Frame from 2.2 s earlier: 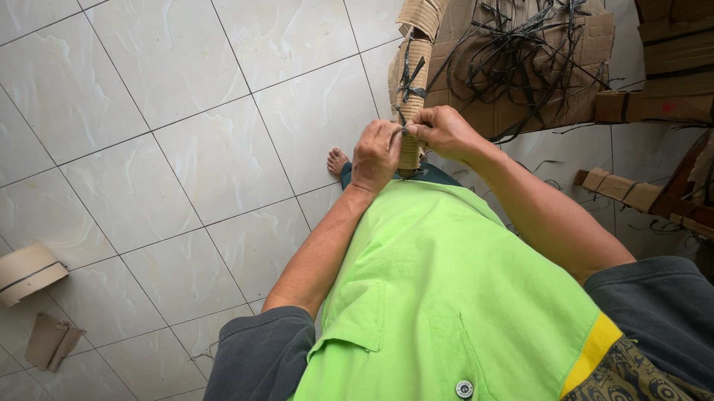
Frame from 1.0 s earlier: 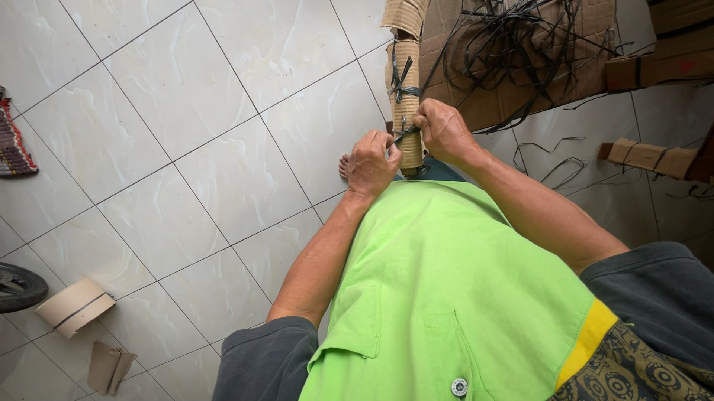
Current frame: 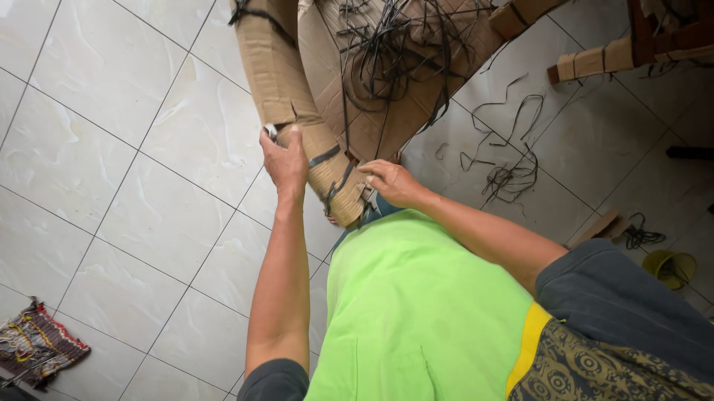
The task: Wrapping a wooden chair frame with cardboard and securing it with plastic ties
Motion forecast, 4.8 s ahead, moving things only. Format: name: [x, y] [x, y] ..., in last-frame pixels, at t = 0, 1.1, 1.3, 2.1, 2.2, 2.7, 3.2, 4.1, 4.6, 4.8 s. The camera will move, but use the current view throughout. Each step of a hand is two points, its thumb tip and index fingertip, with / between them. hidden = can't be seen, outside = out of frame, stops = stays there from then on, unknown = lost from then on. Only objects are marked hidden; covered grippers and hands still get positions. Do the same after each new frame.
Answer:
black plastic tie: hidden [420, 64] outside [226, 242] [230, 238] [256, 224] [259, 237] [261, 251] [350, 152] [350, 143]
left hand: [298, 128]/[265, 128] [290, 135]/[273, 137] [292, 130]/[279, 135] [152, 232]/[170, 228] [136, 239]/[159, 236] [126, 242]/[144, 241] [153, 240]/[137, 254] [203, 223]/[222, 192] [232, 110]/[241, 116] [264, 97]/[272, 105]
right hand: [369, 178]/[358, 172] [420, 67]/[416, 68] [374, 22]/[371, 16] [314, 210]/[317, 213] [332, 192]/[338, 202] [412, 148]/[413, 166] [404, 161]/[408, 177] [284, 190]/[267, 193] [352, 72]/[355, 68] [318, 87]/[317, 85]

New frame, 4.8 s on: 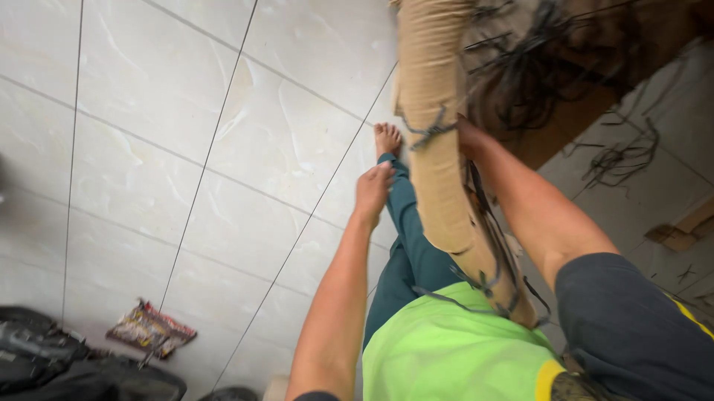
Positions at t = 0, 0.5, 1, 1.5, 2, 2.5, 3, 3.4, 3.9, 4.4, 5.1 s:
black plastic tie: [477, 189] [367, 137] [482, 200] [390, 231] [470, 205] [450, 209] [442, 211] [436, 217] [453, 216] [461, 215] [500, 236]
left hand: [387, 164]/[390, 164] [383, 139]/[382, 141] [372, 223]/[383, 221] [398, 247]/[403, 242] [493, 258]/[491, 247] [439, 221]/[439, 220] [432, 215]/[432, 215] [446, 235]/[436, 228] [423, 228]/[421, 232] [431, 243]/[430, 248] [445, 211]/[449, 217]
right hand: [432, 121]/[426, 114] [441, 133]/[443, 142] [528, 228]/[503, 223] [465, 269]/[454, 262] [452, 206]/[451, 203] [454, 205]/[473, 203] [449, 216]/[446, 214] [445, 222]/[440, 218] [490, 213]/[493, 219] [506, 200]/[499, 206] [576, 246]/[580, 251]

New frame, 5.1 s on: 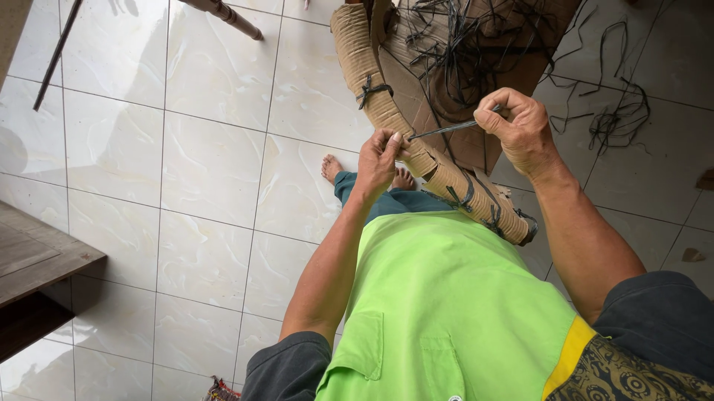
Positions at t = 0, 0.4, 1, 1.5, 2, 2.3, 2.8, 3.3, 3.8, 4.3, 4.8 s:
black plastic tie: [435, 131] [423, 146] [431, 131] [410, 130] [404, 137] [391, 128] [395, 129] [395, 134] stops
left hand: [398, 133]/[405, 140] [406, 131]/[410, 138] [405, 129]/[409, 132] [409, 141]/[411, 137] [407, 138]/[409, 140] [400, 134]/[386, 124] [403, 147]/[389, 115] [397, 145]/[385, 114] [399, 145]/[398, 142] [406, 145]/[400, 144] [403, 145]/[399, 151]
right hand: [475, 109]/[482, 113] [434, 118]/[440, 135] [467, 100]/[471, 109] [428, 112]/[416, 104] [408, 124]/[408, 131] [410, 130]/[411, 130] [406, 131]/[404, 132] [410, 139]/[406, 140] [405, 138]/[406, 141] stops

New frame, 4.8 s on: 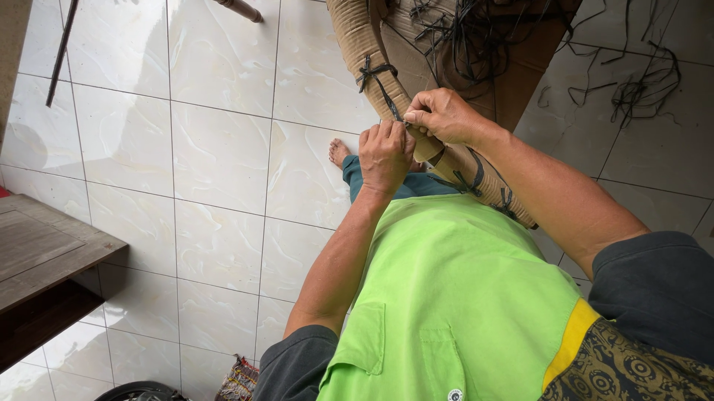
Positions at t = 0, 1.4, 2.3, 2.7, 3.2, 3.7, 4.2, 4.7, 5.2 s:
black plastic tie: [399, 120] [414, 135] stops
black plastic tie: hidden hidden hidden outside outside outside [344, 37] outside outside
left hand: [404, 131]/[400, 137] [273, 136]/[276, 140] outside outside outside outside outside outside outside
right hand: [406, 117]/[409, 120] [431, 111]/[425, 116] [461, 10]/[461, 17] outside outside outside outside outside outside

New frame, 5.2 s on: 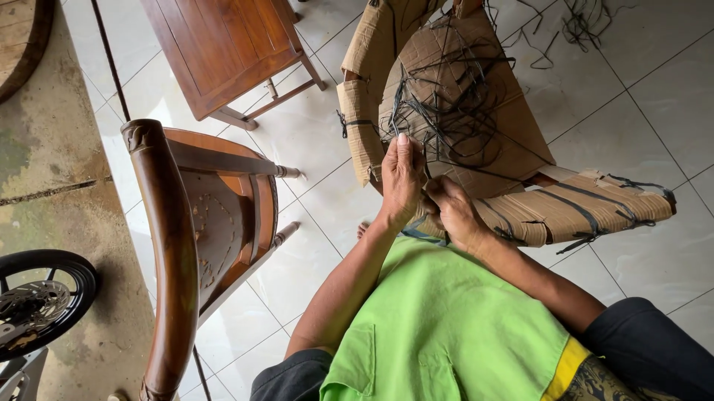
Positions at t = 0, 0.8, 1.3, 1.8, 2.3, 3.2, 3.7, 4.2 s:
black plastic tie: [415, 226] [442, 167] [421, 152] [515, 103] [468, 167] [364, 207] [375, 175] [382, 198]
left hand: [404, 136]/[421, 152] [367, 126]/[389, 130] [374, 142]/[387, 139] [359, 205]/[363, 207] [364, 217]/[369, 217] [347, 211]/[354, 209] [381, 180]/[384, 182] [385, 211]/[371, 200]
right hand: [427, 184]/[426, 192] [493, 161]/[494, 162] [442, 157]/[434, 167] [491, 113]/[483, 116] [416, 197]/[412, 204] [399, 202]/[394, 200] [385, 199]/[391, 200] [381, 191]/[381, 189]

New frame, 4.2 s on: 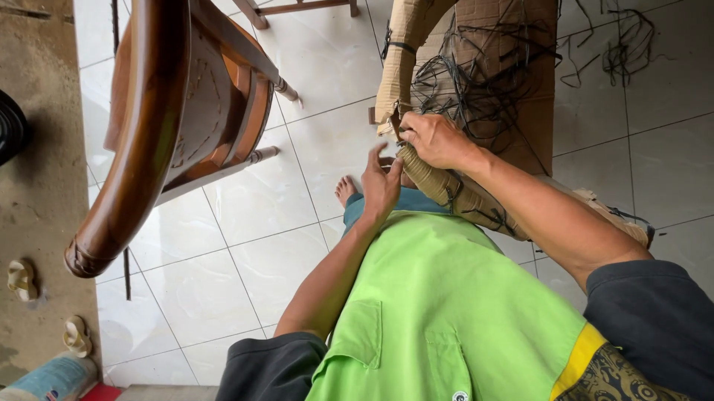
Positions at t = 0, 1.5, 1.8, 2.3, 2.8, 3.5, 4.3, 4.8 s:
black plastic tie: [400, 143] [419, 154] [422, 153] [418, 159] [420, 149] [430, 147] [427, 151] [430, 157]
left hand: [398, 158]/[386, 141] [414, 159]/[413, 158] [417, 159]/[416, 158] [419, 164]/[417, 160] [394, 171]/[395, 171] [398, 156]/[403, 161] [415, 154]/[421, 150] [409, 153]/[412, 145]
right hand: [405, 134]/[404, 133] [427, 154]/[427, 155] [430, 147]/[429, 147] [427, 157]/[426, 159] [445, 119]/[453, 129] [463, 129]/[457, 142] [439, 156]/[447, 165] [449, 161]/[456, 170]

